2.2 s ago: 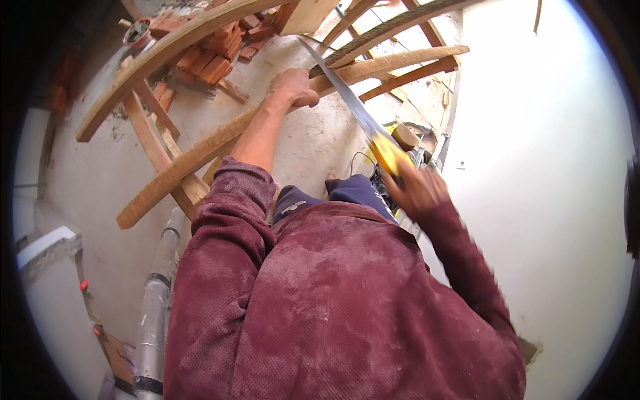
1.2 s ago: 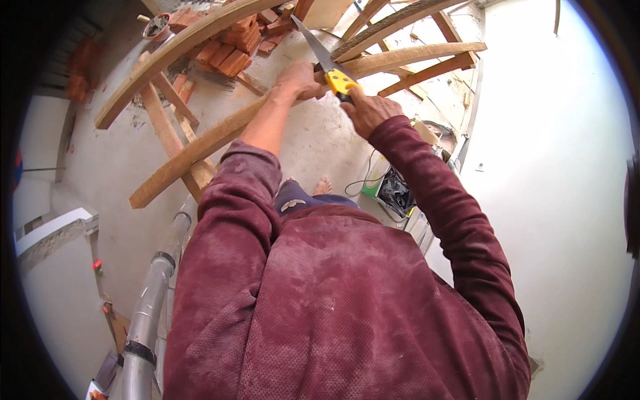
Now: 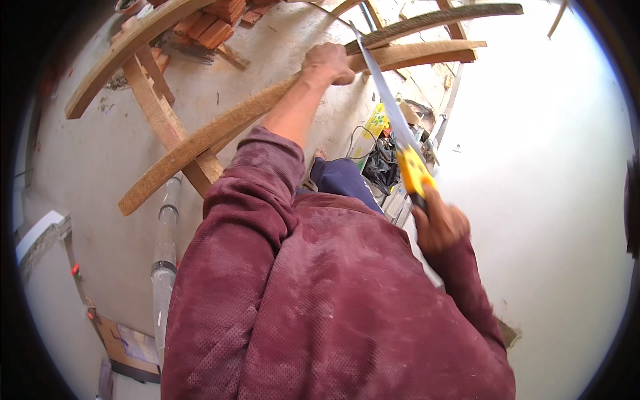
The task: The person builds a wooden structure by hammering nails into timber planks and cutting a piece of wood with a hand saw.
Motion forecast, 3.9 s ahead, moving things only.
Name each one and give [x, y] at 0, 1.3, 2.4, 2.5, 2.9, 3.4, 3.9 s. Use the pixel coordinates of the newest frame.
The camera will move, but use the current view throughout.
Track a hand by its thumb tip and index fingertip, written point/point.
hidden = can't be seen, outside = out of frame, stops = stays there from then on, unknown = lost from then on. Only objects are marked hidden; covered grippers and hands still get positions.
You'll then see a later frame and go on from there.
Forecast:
hand saw with yellow handle: [400, 130] [390, 74] [384, 61] [380, 54] [375, 51] [410, 119] [414, 127]
bark-edged timber offcut: [440, 18] [440, 18] [440, 18] [440, 18] [440, 18] [434, 28] [426, 30]
left hand: [345, 73]/[341, 64] [353, 73]/[348, 62] [354, 78]/[349, 66] [353, 75]/[348, 65] [462, 0]/outside [495, 18]/[505, 1] [491, 14]/outside
right hand: [416, 199]/[426, 179] [413, 138]/[413, 126] [395, 101]/[403, 91] [397, 98]/[405, 87] [378, 94]/[391, 90] [417, 188]/[429, 172] [432, 199]/[439, 180]

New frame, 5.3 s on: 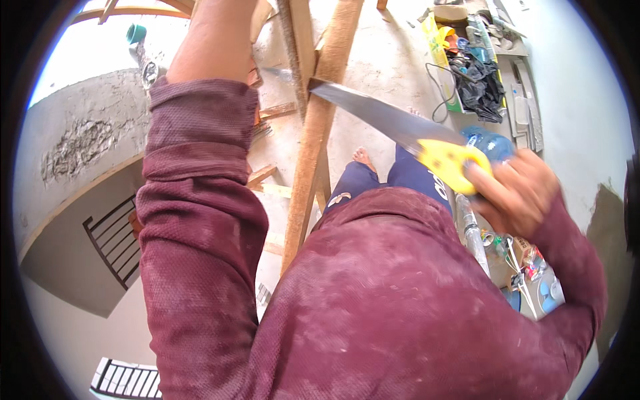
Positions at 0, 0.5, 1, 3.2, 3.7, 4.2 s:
hand saw with yellow handle: [412, 135] [412, 124] [312, 79] [392, 86] [361, 75] [345, 70]
bark-edged timber offcut: hidden hidden [305, 16] [303, 26] [309, 29] [314, 32]
right hand: [473, 202]/[474, 170] [477, 191]/[481, 156] [366, 106]/[369, 85] [461, 131]/[462, 102] [427, 107]/[425, 78] [385, 87]/[383, 66]

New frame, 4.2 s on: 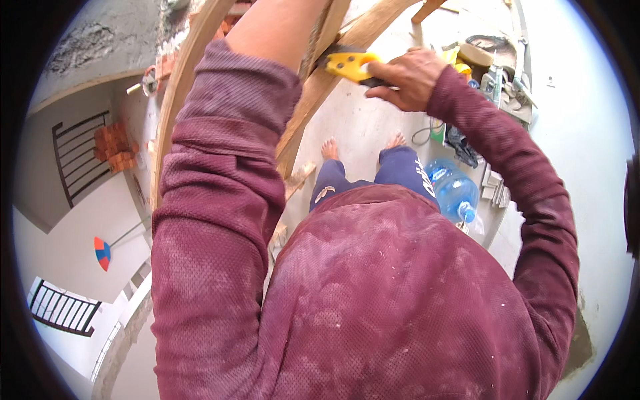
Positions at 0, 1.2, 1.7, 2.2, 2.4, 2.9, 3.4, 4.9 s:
hand saw with yellow handle: [342, 62] [386, 79] [358, 54] [346, 45] [398, 81] [390, 68] [350, 52] [376, 58]
bark-edged timber offcut: [330, 18] outside outside outside outside outside [100, 18] [222, 15]
right hand: [372, 91]/[379, 72] [440, 137]/[444, 106] [402, 96]/[407, 73] [395, 97]/[411, 84] [453, 152]/[464, 124] [446, 135]/[455, 108] [425, 128]/[435, 99] [450, 129]/[455, 99]

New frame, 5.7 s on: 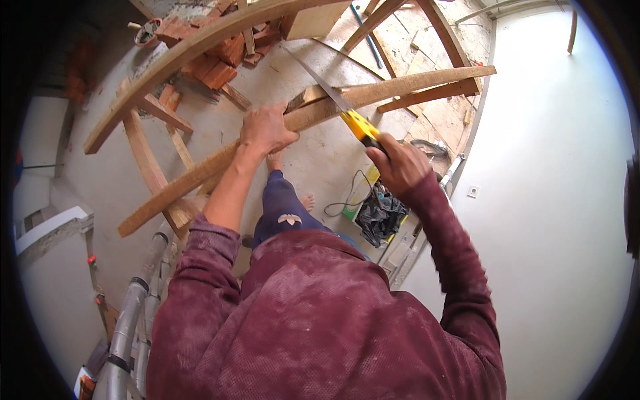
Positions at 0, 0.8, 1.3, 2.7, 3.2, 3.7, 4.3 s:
hand saw with yellow handle: [343, 108] [366, 148] [359, 120] [341, 94] [349, 118] [341, 112] [417, 124]
wooden trestle frame: [275, 75] [275, 75] [275, 75] [275, 75] [275, 75] [275, 75] [292, 74]
left hand: [289, 133]/[284, 107] [239, 165]/[221, 155] [245, 163]/[224, 157] [242, 164]/[222, 158] [244, 168]/[227, 161] [244, 169]/[227, 160] [259, 20]/[246, 22]
right hand: [381, 157]/[387, 148] [405, 202]/[382, 199] [394, 166]/[374, 166] [380, 144]/[354, 141] [388, 170]/[362, 165] [390, 175]/[361, 174] [388, 107]/[409, 123]

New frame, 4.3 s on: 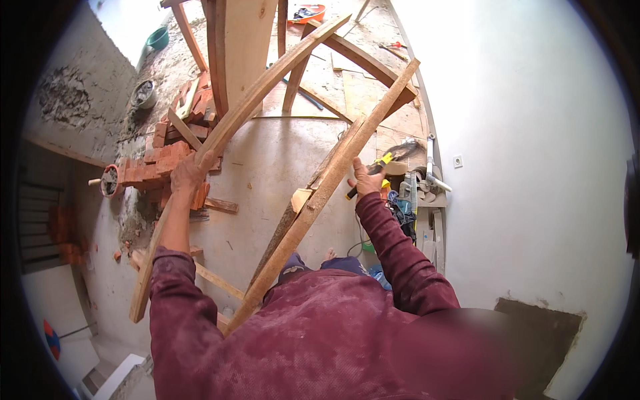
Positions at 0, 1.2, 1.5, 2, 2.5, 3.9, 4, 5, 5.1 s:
hand saw with yellow handle: [385, 160] [274, 57] [231, 65] [219, 72] [208, 60] [385, 77] [396, 94] [406, 248] [412, 247]
wooden trestle frame: [265, 175] [241, 209] [245, 216] [234, 219] [200, 233] [229, 200] [229, 200] [241, 207] [249, 198]
left hand: [214, 151]/[202, 153] [287, 283]/[303, 280] [262, 268]/[264, 261] [249, 274]/[250, 272] [207, 293]/[209, 291] [233, 297]/[227, 284] [249, 301]/[246, 289] [290, 220]/[275, 208] [285, 233]/[273, 222]
right hand: [356, 162]/[378, 161] [315, 96]/[306, 71] [279, 82]/[261, 67] [265, 90]/[249, 72] [245, 78]/[242, 65] [351, 114]/[355, 106] [370, 135]/[377, 125] [393, 268]/[396, 267] [401, 269]/[405, 267]

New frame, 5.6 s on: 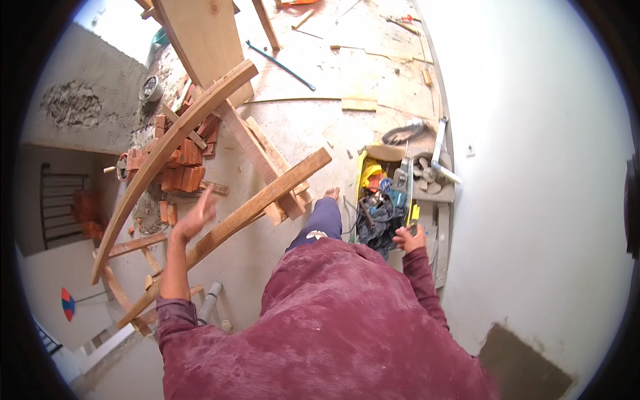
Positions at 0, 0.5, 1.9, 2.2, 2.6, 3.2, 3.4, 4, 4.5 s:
hand saw with yellow handle: [413, 202] [405, 122] [261, 51] [207, 73] [215, 89] [245, 113] [244, 90] [229, 152] [249, 170]
wooden trestle frame: [200, 185] [200, 185] [200, 185] [201, 187] [209, 197] [212, 240] [205, 222] stops
left hand: [222, 213]/[213, 189] [258, 154]/[231, 154] [340, 200]/[345, 194] [320, 204]/[311, 209] [315, 202]/[315, 200] [355, 265]/[355, 258] [298, 227]/[304, 255] [278, 148]/[281, 175] [365, 145]/[364, 138]
right hand: [400, 228]/[407, 228] [405, 142]/[407, 142] [290, 48]/[289, 51] [232, 76]/[228, 81] [245, 93]/[240, 88] [283, 109]/[275, 109] [280, 84]/[273, 81] [247, 99]/[234, 106] [265, 136]/[248, 144]

